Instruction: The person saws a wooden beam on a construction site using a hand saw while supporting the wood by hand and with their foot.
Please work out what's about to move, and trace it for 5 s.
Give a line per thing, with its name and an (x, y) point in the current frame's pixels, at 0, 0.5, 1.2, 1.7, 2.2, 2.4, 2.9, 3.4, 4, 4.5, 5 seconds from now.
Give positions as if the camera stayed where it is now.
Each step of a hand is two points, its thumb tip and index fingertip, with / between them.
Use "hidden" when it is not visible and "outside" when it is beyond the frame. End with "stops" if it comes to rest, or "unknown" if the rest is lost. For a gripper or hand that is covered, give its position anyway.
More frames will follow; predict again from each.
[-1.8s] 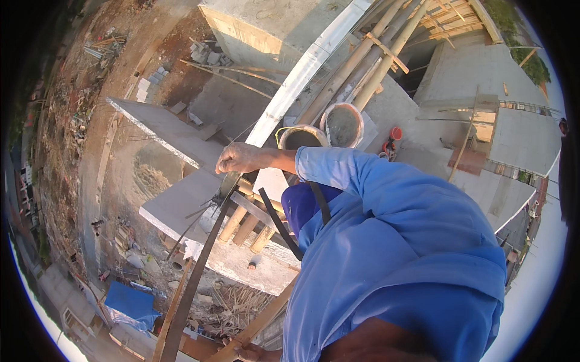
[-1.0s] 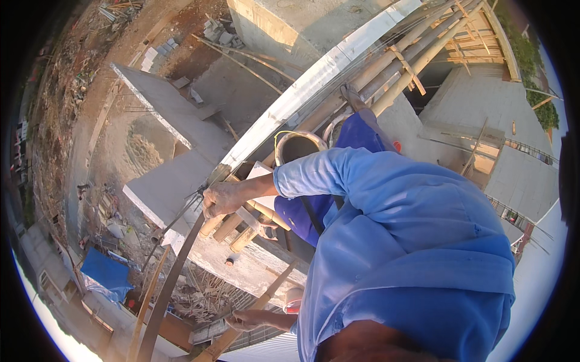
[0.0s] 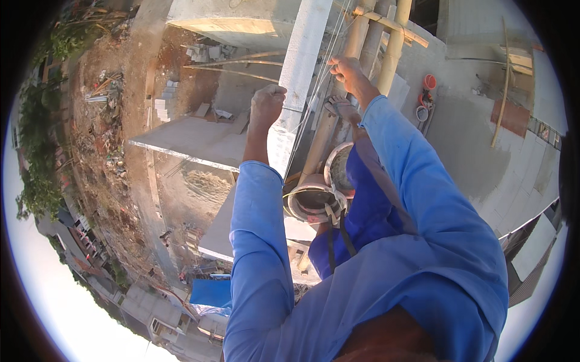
thin white string line: (311, 92) (317, 162) (379, 279) (345, 268) (237, 169) (254, 137) (315, 119) (345, 125) (326, 65) (298, 51) (187, 273)
left hand: (279, 94)/(282, 91) (234, 177)/(235, 171) (310, 249)/(310, 246) (261, 245)/(269, 247) (198, 203)/(209, 208) (206, 184)/(218, 190) (305, 110)/(305, 124) (347, 127)/(343, 133) (287, 67)/(286, 61) (257, 60)/(255, 64) (164, 340)/(176, 337)
right hand: (333, 56)/(330, 62) (412, 150)/(414, 162) unknown

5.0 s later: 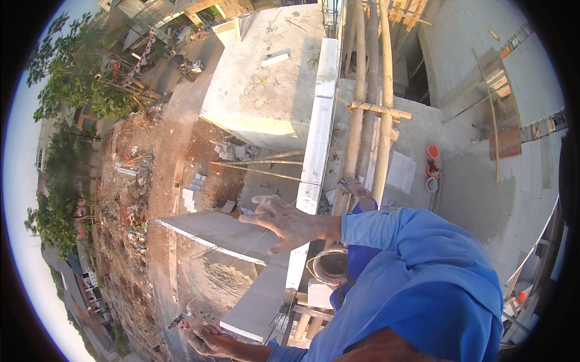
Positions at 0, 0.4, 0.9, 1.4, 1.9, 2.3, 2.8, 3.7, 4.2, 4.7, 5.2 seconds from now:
thin white string line: (240, 258) (236, 343) (243, 351) (275, 361) outside outside hidden hidden outside outside outside
left hand: (193, 329)/(205, 331) outside outside outside outside outside outside outside outside outside outside
right hand: (269, 250)/(246, 222) (250, 260)/(252, 256) (233, 328)/(237, 319) outside outside outside outside outside outside outside outside

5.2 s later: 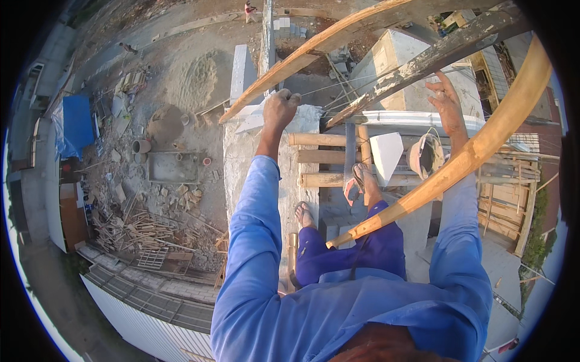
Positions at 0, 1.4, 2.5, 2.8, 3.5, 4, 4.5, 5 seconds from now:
thin white string line: (349, 81) (326, 77) (323, 83) (316, 87) (340, 92) (351, 99) (365, 85) (371, 83)
left hand: (298, 96)/(290, 103) (261, 101)/(252, 104) (253, 91)/(248, 96) (247, 95)/(242, 100) (284, 120)/(284, 113) (369, 86)/(372, 91) (359, 93)/(365, 92) (366, 84)/(368, 85)
right hand: (441, 87)/(435, 74) (468, 181)/(471, 168) (391, 146)/(387, 140) (412, 97)/(407, 95) (389, 85)/(388, 83) (384, 86)/(381, 87) (372, 90)/(369, 93) (371, 84)/(369, 83)

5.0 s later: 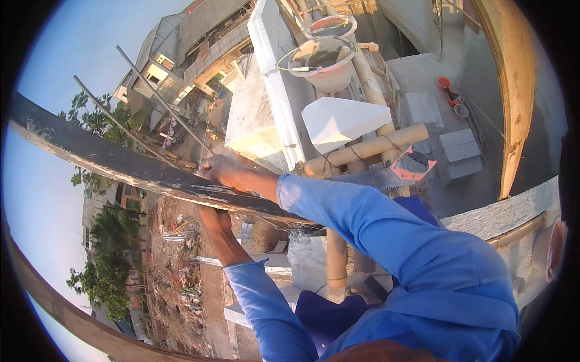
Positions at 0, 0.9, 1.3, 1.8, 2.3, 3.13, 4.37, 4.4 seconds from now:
thin white string line: (199, 177) (205, 177) (206, 177) (208, 177) stops
left hand: (200, 186)/(207, 181) (200, 203)/(210, 203) (203, 206)/(211, 205) (207, 205)/(212, 202) (207, 206)/(215, 209) (209, 206)/(214, 203) stops
right hand: (201, 177)/(201, 180) (213, 186)/(206, 186) stops

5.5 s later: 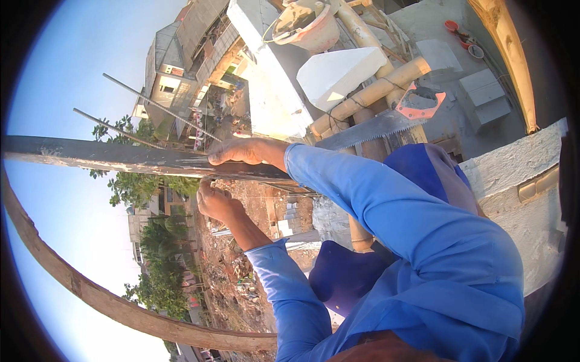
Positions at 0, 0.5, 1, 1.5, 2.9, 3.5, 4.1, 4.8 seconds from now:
thin white string line: (205, 158) (205, 157) (206, 156) (207, 156) (211, 157) (210, 156) (216, 152) (217, 144)
left hand: (204, 181)/(210, 180) (204, 182)/(207, 178) (204, 182)/(213, 186) (208, 182)/(213, 183) (211, 184)/(220, 183) (211, 185)/(219, 189) (221, 190)/(227, 189) (219, 189)/(226, 194)

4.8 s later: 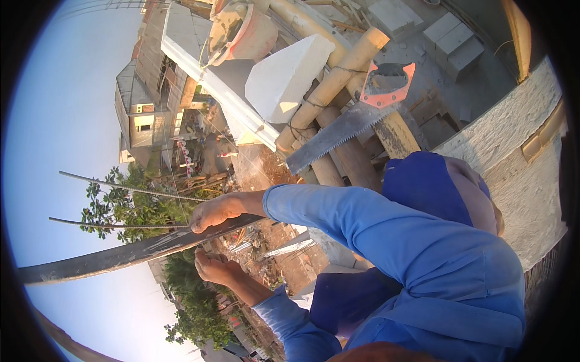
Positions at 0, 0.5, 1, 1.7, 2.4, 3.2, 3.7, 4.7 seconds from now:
thin white string line: (181, 206) (182, 207) (181, 205) (181, 208) (181, 207) (186, 214) (188, 219) (190, 221)

